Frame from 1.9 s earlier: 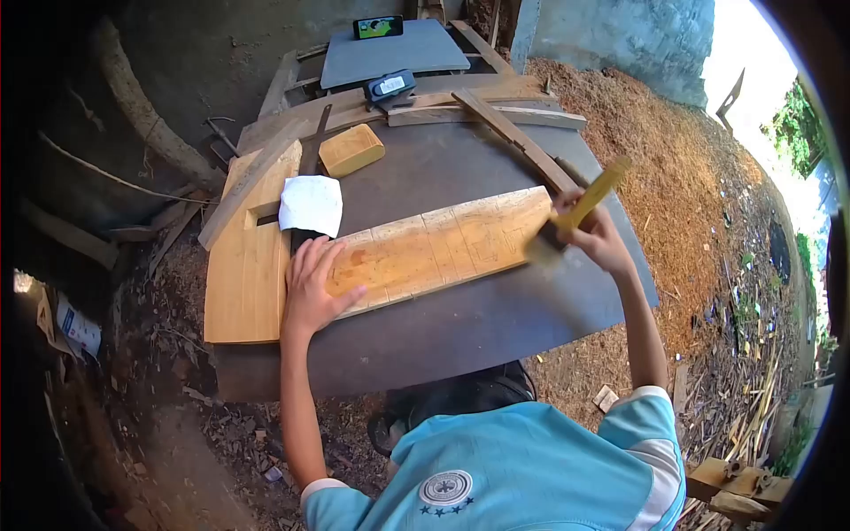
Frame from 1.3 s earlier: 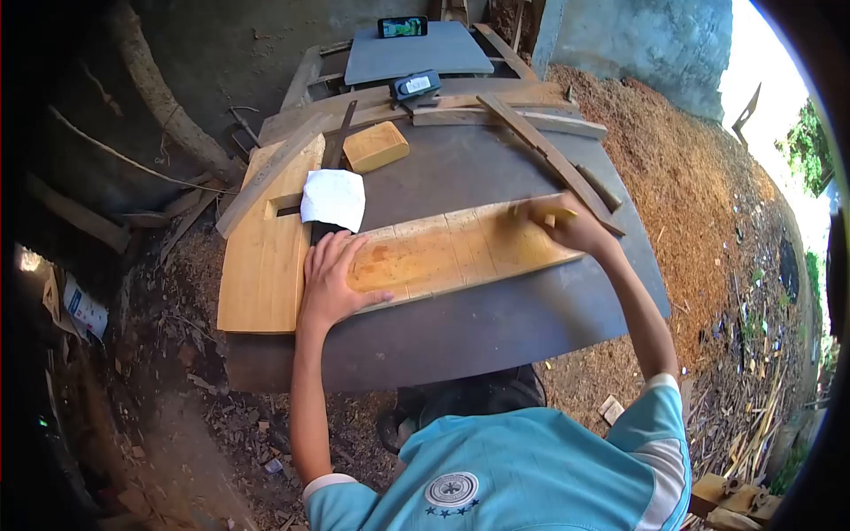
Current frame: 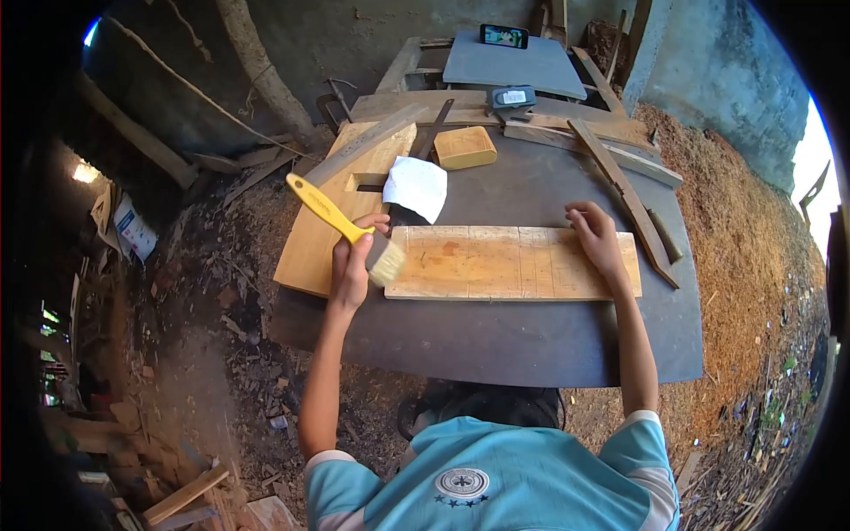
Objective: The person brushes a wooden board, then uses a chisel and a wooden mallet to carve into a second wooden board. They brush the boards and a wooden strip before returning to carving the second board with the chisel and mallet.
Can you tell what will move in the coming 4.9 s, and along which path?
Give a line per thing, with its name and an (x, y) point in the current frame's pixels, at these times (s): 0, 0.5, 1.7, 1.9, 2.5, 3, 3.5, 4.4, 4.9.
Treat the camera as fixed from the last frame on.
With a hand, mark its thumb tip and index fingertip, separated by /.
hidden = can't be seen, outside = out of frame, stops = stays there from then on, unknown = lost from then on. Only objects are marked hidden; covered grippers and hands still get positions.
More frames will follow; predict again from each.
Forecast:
yellow-handled paintbrush: (351, 231) (447, 322) (419, 267) (444, 296) (516, 285) (572, 268) (510, 268) (360, 249) (575, 196)
long yellow wooden board with markings: (514, 263) (523, 264) (531, 263) (530, 263) (523, 265) (508, 266) (469, 250) stops
left hand: (369, 234)/(384, 223) (452, 307)/(464, 298) (446, 262)/(453, 257) (462, 285)/(464, 285) (523, 310)/(515, 304) (408, 309)/(428, 232) (366, 285)/(376, 213) (325, 215)/(342, 194) (365, 266)/(364, 218)
right hand: (571, 214)/(568, 205) (562, 231)/(559, 225) (565, 231)/(561, 226) (563, 233)/(560, 228) (499, 311)/(476, 274) (566, 255)/(563, 237) (502, 272)/(481, 256) (366, 253)/(342, 240) (560, 201)/(559, 188)

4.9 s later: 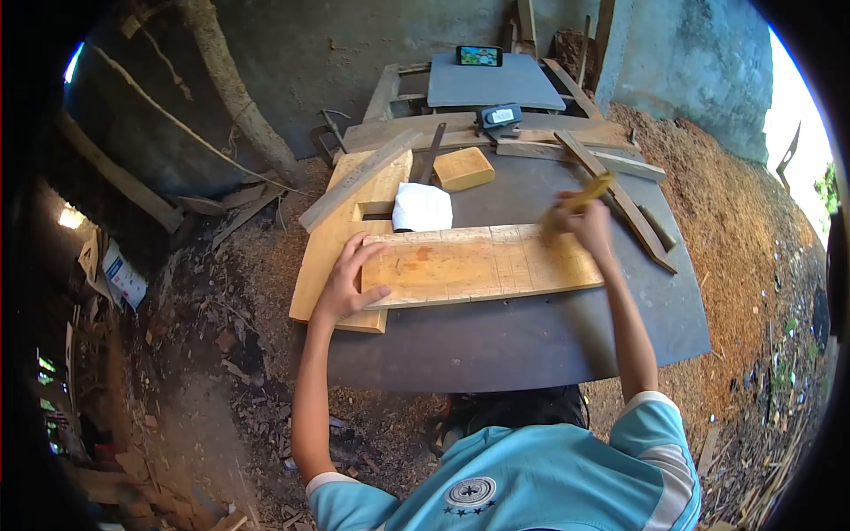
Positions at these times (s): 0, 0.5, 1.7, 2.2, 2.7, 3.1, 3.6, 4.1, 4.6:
yellow-handled paintbrush: (574, 203) (355, 221) (673, 273) (650, 189) (313, 200) (618, 189) (607, 230) (593, 185) (571, 179)
long yellow wooden board with markings: (483, 264) (500, 262) (500, 261) (500, 227) (498, 217) (480, 209) (481, 201) stops
left hand: (389, 292)/(380, 246) (370, 281)/(354, 233) (377, 316)/(373, 238) (369, 232)/(379, 221) (351, 216)/(350, 204) (337, 193)/(361, 198) (346, 179)/(354, 196) (352, 181)/(365, 199) (352, 184)/(366, 200)
right hand: (561, 210)/(558, 198) (346, 242)/(356, 232) (659, 267)/(661, 256) (628, 185)/(632, 173) (317, 212)/(313, 200) (607, 175)/(609, 159) (597, 228)/(591, 222) (586, 195)/(579, 183) (573, 186)/(556, 172)

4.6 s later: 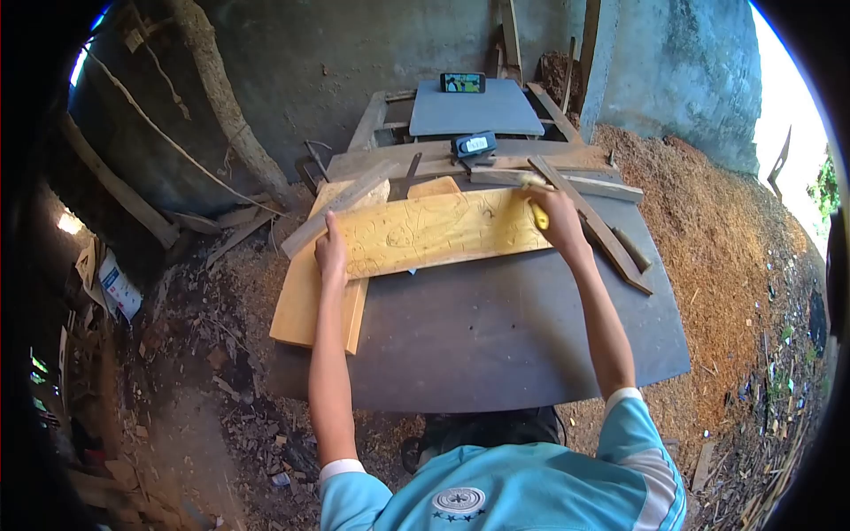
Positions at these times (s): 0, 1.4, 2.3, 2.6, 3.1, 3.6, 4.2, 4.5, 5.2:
yellow-handled paintbrush: (535, 206) (480, 265) (450, 234) (424, 251) (393, 268) (382, 267) (368, 258) (367, 271) (341, 275)
left hand: (328, 214)/(343, 228) (326, 211)/(346, 235) (323, 218)/(340, 226) (317, 218)/(338, 227) (322, 214)/(343, 215) (315, 220)/(336, 216) (309, 227)/(332, 217) (312, 230)/(342, 223) (316, 225)/(343, 219)
right hand: (537, 213)/(520, 199) (481, 264)/(471, 265) (431, 248)/(431, 245) (416, 252)/(416, 247) (389, 270)/(390, 264) (373, 277)/(374, 269) (355, 265)/(361, 259) (358, 276)/(361, 270) (328, 280)/(325, 267)

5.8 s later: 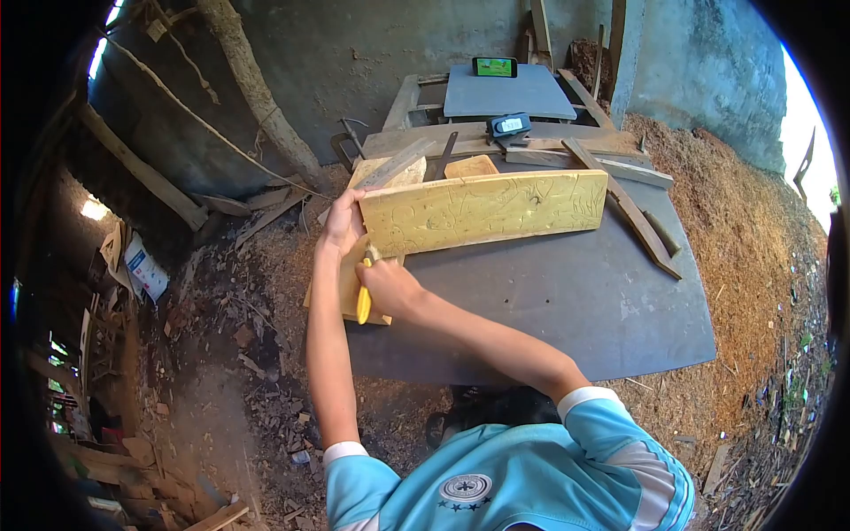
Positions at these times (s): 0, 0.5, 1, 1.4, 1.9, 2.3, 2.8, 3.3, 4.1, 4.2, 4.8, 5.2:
yellow-handled paintbrush: (367, 277) (352, 256) (355, 260) (363, 275) (620, 230) (445, 264) (611, 195) (616, 204) (617, 199) (620, 199) (614, 226) (672, 281)
long yellow wooden board with markings: (486, 210) (485, 212) (488, 212) (487, 213) (481, 209) (480, 205) (485, 205) (484, 211) (438, 224) (403, 232) (373, 246) (531, 256)
left hand: (359, 190)/(382, 187) (358, 193)/(376, 194) (360, 193)/(375, 199) (359, 194)/(372, 198) (355, 190)/(368, 190) (350, 194)/(369, 198) (348, 195)/(362, 196) (503, 239)/(536, 199) (450, 265)/(472, 196) (415, 276)/(417, 208) (391, 288)/(373, 235) (533, 302)/(555, 242)
right hand: (366, 285)/(366, 276) (352, 261)/(354, 248) (355, 261)/(357, 249) (368, 282)/(366, 270) (610, 223)/(609, 215) (443, 270)/(438, 264) (597, 191)/(608, 184) (601, 197)/(606, 192) (620, 192)/(610, 186) (626, 193)/(611, 188) (613, 191)/(600, 213) (675, 254)/(653, 265)

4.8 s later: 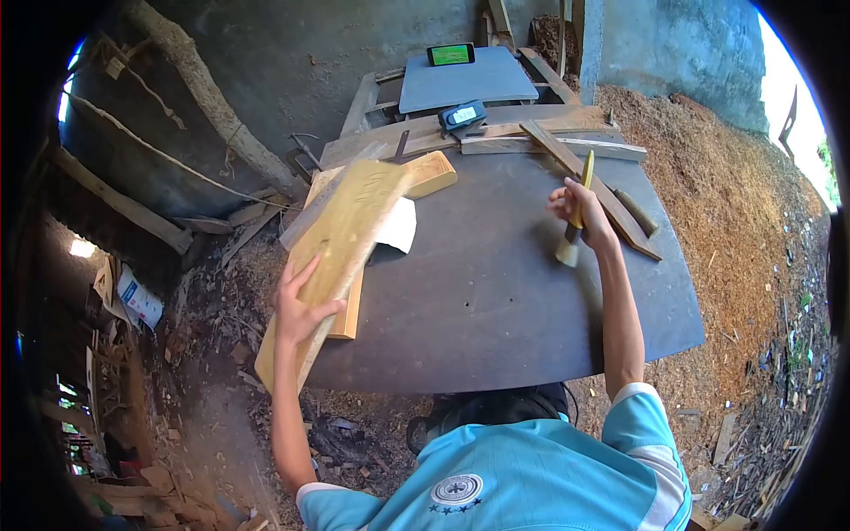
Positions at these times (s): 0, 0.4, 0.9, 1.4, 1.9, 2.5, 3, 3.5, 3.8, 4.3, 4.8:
yellow-handled paintbrush: (578, 212) (644, 271) (642, 289) (642, 288) (630, 291) (627, 291) (627, 290) (633, 294) (631, 287) (675, 308) (531, 218)
long yellow wooden board with markings: (329, 263) (488, 256) (509, 154) stops
notched wooden board: (335, 265) (335, 265) (335, 265) (335, 265) (335, 265) (335, 265) (325, 246) (319, 236) (350, 240) (523, 269) (522, 265)
grey-brown wooden strip (mallet): (319, 199) (319, 199) (319, 199) (319, 199) (334, 189) (448, 115) (482, 145) stops
left hand: (344, 307)/(322, 256) (484, 310)/(503, 244) (520, 179)/(532, 139) (512, 176)/(516, 136) (313, 230)/(287, 218) (422, 143)/(401, 130) (338, 215)/(296, 198) (319, 229)/(304, 206) (346, 239)/(330, 172) (531, 284)/(561, 231) (511, 274)/(514, 242)
right hand: (574, 175)/(561, 200) (645, 241)/(623, 254) (642, 256)/(624, 247) (636, 257)/(621, 254) (620, 261)/(607, 260) (617, 261)/(607, 262) (617, 259)/(608, 261) (625, 260)/(613, 258) (633, 249)/(616, 249) (684, 281)/(673, 271) (535, 217)/(524, 202)

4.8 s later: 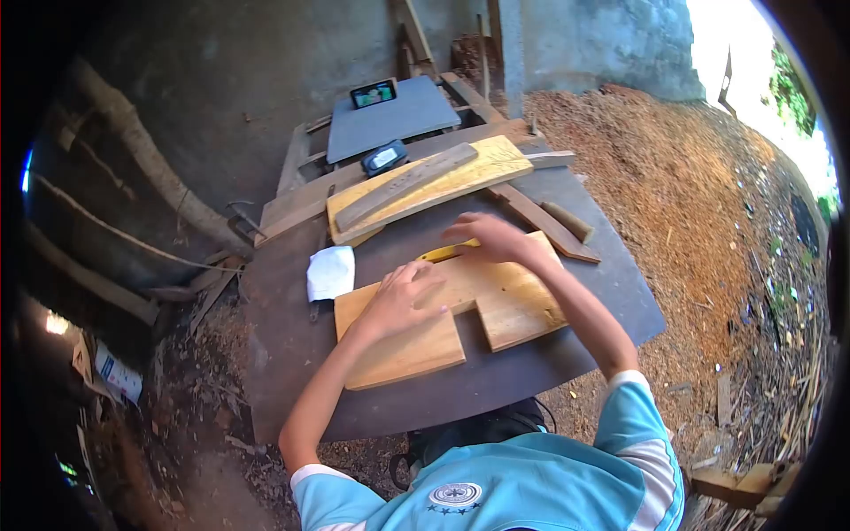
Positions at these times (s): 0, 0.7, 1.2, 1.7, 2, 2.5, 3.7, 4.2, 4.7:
notched wooden board: (454, 299) (454, 303) (456, 304) (423, 309) stops
grey-brown wooden strip (mallet): (405, 185) (405, 185) (405, 185) (405, 185) (405, 185) (409, 189) (479, 231) (474, 234) (430, 193)
wooden-handled chisel: (558, 215) (631, 201) (518, 228) (408, 267) (387, 244) (363, 258) (350, 269) (358, 265) (351, 268)
left hand: (442, 311)/(441, 279) (401, 313)/(388, 281) (397, 312)/(386, 283) (373, 313)/(360, 269) (412, 251)/(412, 230) (347, 235)/(357, 229) (323, 254)/(343, 238) (353, 257)/(369, 235) (341, 256)/(346, 242)
right hand: (460, 249)/(447, 237) (670, 180)/(668, 179) (562, 172)/(549, 141) (389, 240)/(365, 210) (380, 153)/(369, 152) (440, 192)/(413, 172) (485, 252)/(466, 238) (480, 258)/(461, 241) (481, 260)/(459, 180)

